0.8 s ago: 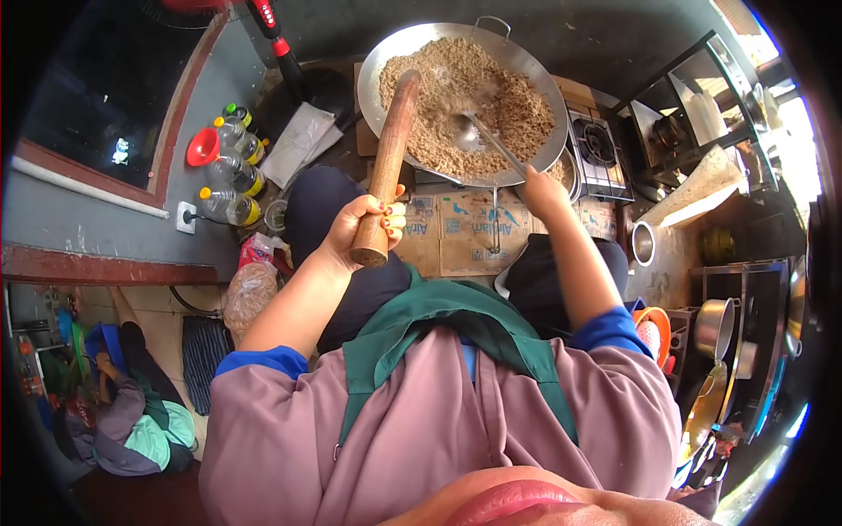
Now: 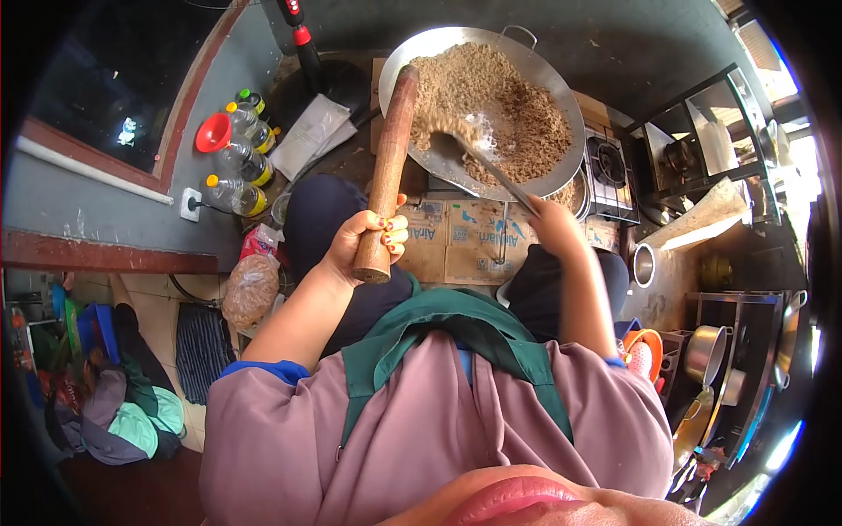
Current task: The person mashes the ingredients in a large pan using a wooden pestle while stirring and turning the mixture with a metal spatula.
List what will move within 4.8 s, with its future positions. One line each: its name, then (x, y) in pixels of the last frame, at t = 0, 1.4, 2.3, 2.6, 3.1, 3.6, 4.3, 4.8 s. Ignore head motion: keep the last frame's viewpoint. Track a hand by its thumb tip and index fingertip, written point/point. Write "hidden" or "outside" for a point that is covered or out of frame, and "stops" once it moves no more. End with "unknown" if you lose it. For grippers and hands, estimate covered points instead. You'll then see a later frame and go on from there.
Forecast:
wooden pestle: (389, 171) (401, 186) (401, 179) (405, 181) (406, 186) stops
long metal spatula: (492, 170) (573, 130) (537, 91) (623, 139) (569, 122) (491, 141) (528, 185) (511, 138)
crumbly brown food mixture: (487, 108) (483, 109) (476, 101) (478, 104) (482, 105) (467, 97) (481, 101) (478, 98)
left hand: (378, 223)/(406, 199) (397, 212)/(414, 206) (396, 208)/(414, 199) (397, 209)/(419, 202) (399, 213)/(421, 206) (400, 213)/(419, 206) (390, 214)/(412, 209) (394, 222)/(414, 216)
right hand: (531, 220)/(527, 196) (607, 147)/(611, 150) (581, 113)/(581, 106) (664, 125)/(669, 129) (611, 124)/(615, 123) (499, 171)/(503, 166) (591, 208)/(582, 199) (540, 170)/(533, 171)

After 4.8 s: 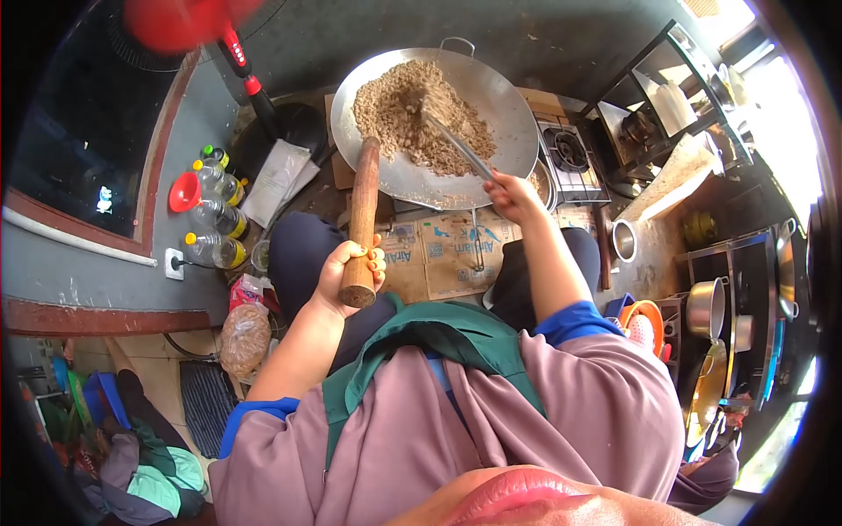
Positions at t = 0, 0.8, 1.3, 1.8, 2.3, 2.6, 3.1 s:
wooden pestle: (363, 218) (352, 216) (340, 210) (348, 217) (362, 217) stops
long metal spatula: (460, 147) (433, 116) (412, 143) (460, 147) (482, 152) (475, 189) (474, 147)
left hand: (360, 248)/(378, 240) (353, 256)/(370, 240) (340, 264)/(357, 244) (345, 260)/(364, 244) (356, 252)/(375, 240) unknown
right hand: (495, 172)/(489, 175) (450, 129)/(447, 133) (457, 166)/(449, 162) (518, 171)/(509, 168) (492, 168)/(496, 166) (486, 201)/(485, 208) (495, 191)/(500, 177)

